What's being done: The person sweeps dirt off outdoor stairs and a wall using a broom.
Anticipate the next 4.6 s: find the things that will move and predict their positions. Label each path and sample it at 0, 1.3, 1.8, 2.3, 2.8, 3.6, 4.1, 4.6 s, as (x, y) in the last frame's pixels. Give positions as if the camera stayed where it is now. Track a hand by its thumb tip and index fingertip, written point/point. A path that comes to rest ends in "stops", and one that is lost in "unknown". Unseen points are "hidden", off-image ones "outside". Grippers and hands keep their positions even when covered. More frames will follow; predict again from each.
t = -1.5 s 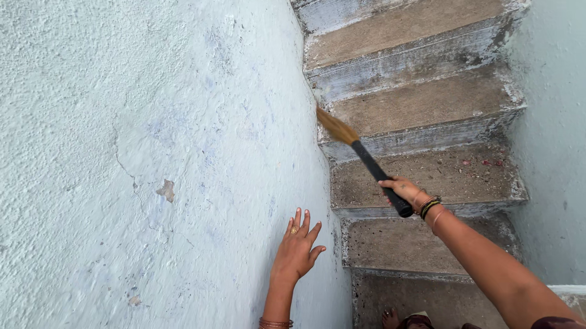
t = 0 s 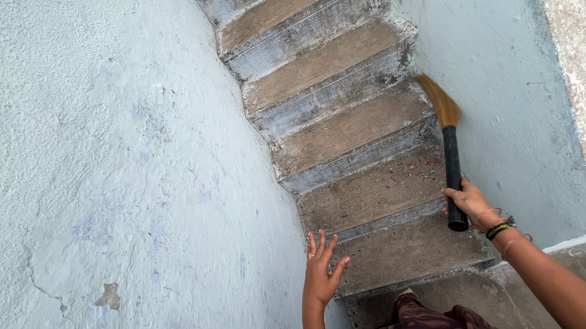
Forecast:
grass broom with black handle: (451, 146) (332, 176) (424, 164) (327, 184) (304, 192) (300, 193) (289, 204) (317, 191)
left hand: (349, 257)/(337, 237) (345, 288)/(329, 268) (336, 294)/(320, 273) (337, 298)/(322, 274) (323, 303)/(310, 281) (313, 311)/(298, 288) (313, 308)/(300, 284) (315, 304)/(302, 280)
right hand: (442, 189)/(448, 180) (359, 211)/(362, 195) (478, 218)/(471, 186) (361, 221)/(362, 203) (321, 232)/(325, 222) (300, 236)/(309, 223) (314, 238)/(324, 222) (324, 236)/(335, 222)

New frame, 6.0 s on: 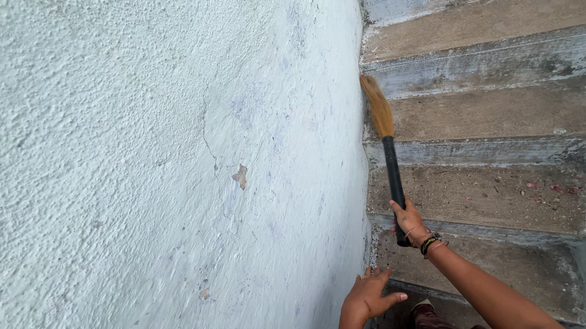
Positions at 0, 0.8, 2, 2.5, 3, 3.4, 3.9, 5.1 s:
grass broom with black handle: (391, 159) (393, 165) (414, 177) (446, 179) (561, 186) outside (557, 209) (583, 269)
left hand: (407, 297)/(389, 271) (386, 262)/(363, 228) (426, 274)/(402, 233) (446, 276)/(421, 234) (458, 284)/(435, 241) (472, 291)/(445, 248) (478, 295)/(453, 252) (490, 304)/(469, 259)
right hand: (389, 199)/(398, 196) (411, 209)/(420, 202) (433, 223)/(442, 212) (454, 230)/(466, 216) (547, 225)/(553, 222) (573, 227)/(581, 222) outside outside

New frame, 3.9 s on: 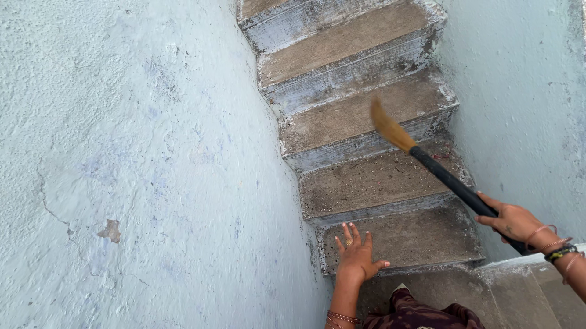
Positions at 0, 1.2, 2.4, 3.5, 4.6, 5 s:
grass broom with black handle: (436, 168) (474, 211) (487, 222) (463, 215) (505, 214) (506, 213)
left hand: (391, 266)/(367, 233) (405, 271)/(384, 235) (389, 258)/(371, 222) (439, 278)/(402, 243) (432, 278)/(396, 245) (427, 278)/(392, 243)
right hand: (480, 220)/(485, 195) (492, 277)/(503, 252) (499, 289)/(513, 262) (491, 273)/(494, 247) (516, 276)/(523, 272) (523, 281)/(537, 271)

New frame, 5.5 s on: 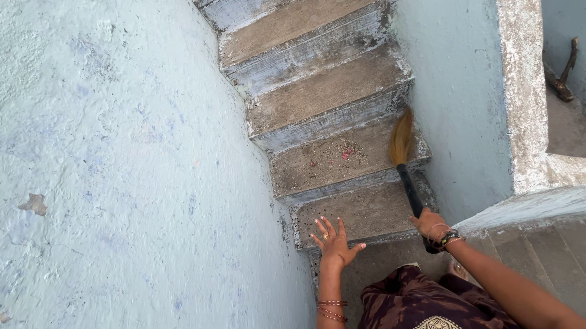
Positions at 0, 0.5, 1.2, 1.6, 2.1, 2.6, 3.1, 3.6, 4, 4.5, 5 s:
grass broom with black handle: (406, 178) (430, 166) (421, 192) (412, 212) (375, 144) (365, 144) (335, 140) (314, 166) (301, 196) (305, 196) (280, 194)
left hand: (367, 245)/(338, 219) (362, 245)/(329, 224) (359, 239)/(324, 220) (358, 240)/(322, 223) (353, 242)/(317, 227) (345, 239)/(308, 227) (338, 242)/(301, 236) (331, 249)/(293, 249) (326, 257)/(289, 259) (320, 272)/(283, 268) (316, 284)/(279, 278)
right hand: (410, 216)/(426, 214) (448, 210)/(458, 198) (459, 240)/(464, 219) (489, 247)/(472, 221) (426, 152)/(413, 142) (422, 158)/(402, 143) (389, 148)/(370, 137) (353, 189)/(347, 171) (339, 224)/(335, 204) (326, 231)/(330, 214) (306, 222)/(309, 204)

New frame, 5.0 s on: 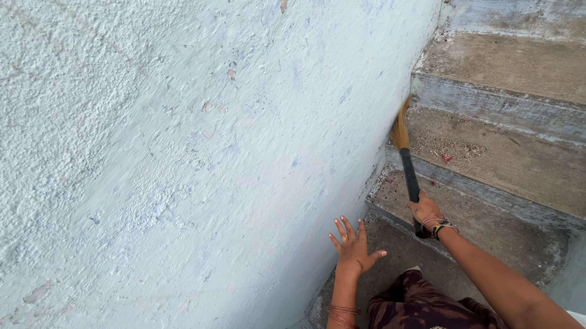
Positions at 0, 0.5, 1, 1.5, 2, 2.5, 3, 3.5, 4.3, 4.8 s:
grass broom with black handle: (407, 164) (418, 177) (413, 196) (437, 215) (444, 223) (399, 190) (415, 187) (417, 190) (401, 179) (395, 118)
left hand: (388, 254)/(358, 221) (382, 251)/(352, 216) (389, 258)/(362, 219) (407, 273)/(381, 230) (408, 278)/(384, 232) (380, 253)/(365, 211) (364, 228)/(354, 192) (362, 217)/(359, 186) (368, 193)/(366, 169) (357, 162)/(357, 147)
right hand: (408, 204)/(420, 194) (408, 218)/(428, 205) (414, 233)/(422, 226) (434, 252)/(441, 246) (440, 263)/(445, 260) (398, 226)/(410, 220) (386, 213)/(392, 215) (384, 215)/(397, 217) (369, 207)/(382, 209) (376, 173)/(392, 160)

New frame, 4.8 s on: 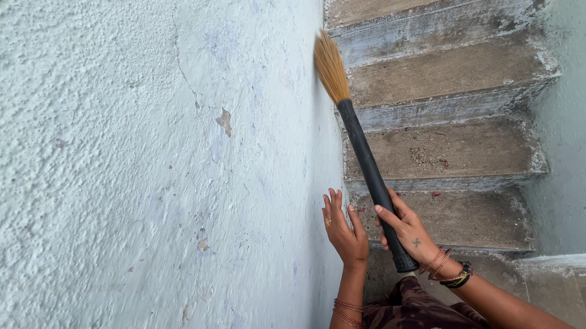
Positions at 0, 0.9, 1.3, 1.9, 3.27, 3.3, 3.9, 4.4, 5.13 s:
grass broom with black handle: (360, 146) (361, 177) (386, 148) (394, 123) (373, 25) (376, 29) (465, 4) outside outside
left hand: (353, 208)/(342, 192) (351, 259)/(341, 241) (360, 246)/(357, 230) (352, 220)/(356, 208) (381, 111)/(370, 95) (381, 109)/(371, 93) (399, 115)/(386, 103) (409, 117)/(395, 105) (416, 117)/(403, 106)
right hand: (380, 210)/(381, 186) (382, 232)/(381, 220) (401, 177)/(400, 177) (410, 148)/(410, 148) (393, 53)/(392, 54) (395, 52)/(394, 56) (460, 53)/(463, 49) (484, 47)/(483, 46) (492, 8)/(494, 12)

